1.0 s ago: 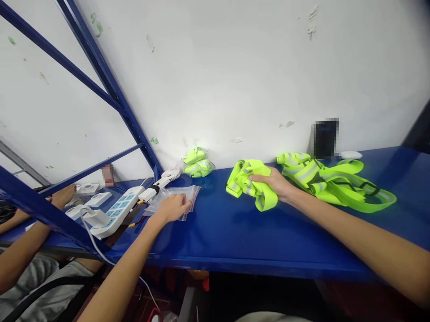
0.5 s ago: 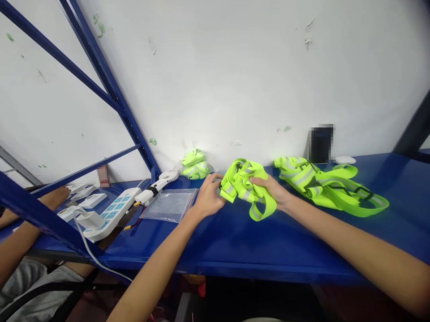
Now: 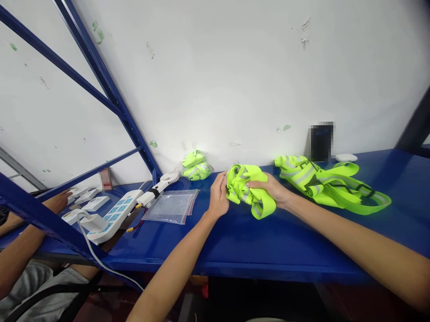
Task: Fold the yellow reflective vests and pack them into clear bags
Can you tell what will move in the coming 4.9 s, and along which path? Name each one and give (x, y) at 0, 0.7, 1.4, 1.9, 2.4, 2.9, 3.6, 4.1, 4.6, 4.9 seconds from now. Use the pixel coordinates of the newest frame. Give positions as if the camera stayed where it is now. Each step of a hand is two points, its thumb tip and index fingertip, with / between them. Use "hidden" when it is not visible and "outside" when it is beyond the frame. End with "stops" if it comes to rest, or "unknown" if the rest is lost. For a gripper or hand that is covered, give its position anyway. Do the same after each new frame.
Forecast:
yellow reflective vest: (247, 188) (250, 186) (249, 187) (250, 193) (251, 201) (253, 198) (252, 207) (245, 200) (249, 206) (246, 193)
clear zip bag: hidden (224, 168) (210, 183) (207, 192) (208, 196) (211, 194) (209, 196) (208, 192) (210, 190) (219, 181)
left hand: (226, 180)/(233, 175) (229, 185)/(231, 184) (239, 192)/(239, 190) (239, 206)/(232, 173) (243, 213)/(240, 184) (253, 209)/(244, 179) (250, 220)/(250, 183) (246, 208)/(243, 177) (249, 210)/(252, 184) (249, 204)/(241, 175)
right hand: (247, 185)/(244, 178) (246, 184)/(247, 176) (246, 184)/(247, 179) (247, 192)/(239, 178) (247, 197)/(240, 188) (247, 191)/(246, 181) (243, 196)/(236, 187) (239, 190)/(241, 187) (238, 194)/(235, 194) (242, 182)/(242, 183)

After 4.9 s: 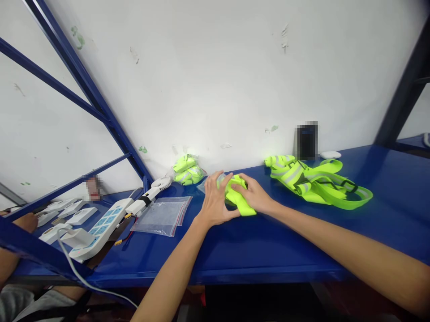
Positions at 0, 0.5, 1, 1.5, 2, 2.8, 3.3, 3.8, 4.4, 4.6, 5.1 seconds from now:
yellow reflective vest: (237, 196) (236, 197) (238, 191) (242, 184) (239, 184) (236, 185) (235, 187) (231, 187) (229, 187) (231, 193) (223, 208)
clear zip bag: (210, 185) (227, 180) (222, 176) (227, 172) (223, 173) (217, 183) (223, 186) (224, 186) (232, 188) (233, 194) (227, 207)
left hand: (241, 207)/(232, 178) (228, 193)/(226, 198) (229, 190)/(231, 195) (232, 190)/(233, 193) (231, 191)/(234, 198) (235, 196)/(235, 204) (231, 197)/(228, 204) (232, 193)/(231, 202) (230, 194)/(230, 199) (219, 188)/(222, 185) (238, 186)/(225, 190)
right hand: (233, 185)/(234, 185) (235, 190)/(236, 187) (239, 180)/(242, 178) (240, 178)/(246, 168) (236, 179)/(238, 173) (234, 189)/(238, 173) (235, 184)/(236, 173) (236, 187)/(239, 184) (239, 195)/(240, 189) (242, 195)/(243, 192) (237, 193)/(235, 177)

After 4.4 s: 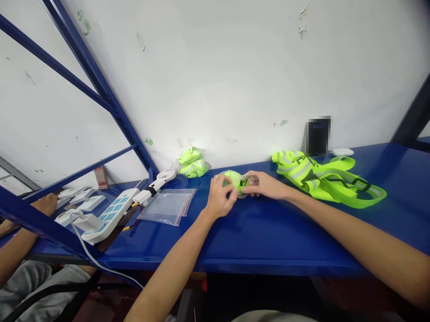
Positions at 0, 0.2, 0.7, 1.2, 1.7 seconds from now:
yellow reflective vest: (234, 182) (235, 188) (227, 202) (231, 201) (225, 200)
clear zip bag: (236, 182) (237, 189) (231, 201) (233, 200) (227, 200)
left hand: (235, 188)/(234, 193) (224, 181)/(226, 179) (243, 181)/(229, 184) (243, 180)/(238, 185) (236, 173)/(235, 182)
right hand: (244, 189)/(245, 184) (246, 189)/(248, 187) (242, 187)/(240, 172) (244, 181)/(244, 185) (241, 182)/(241, 189)

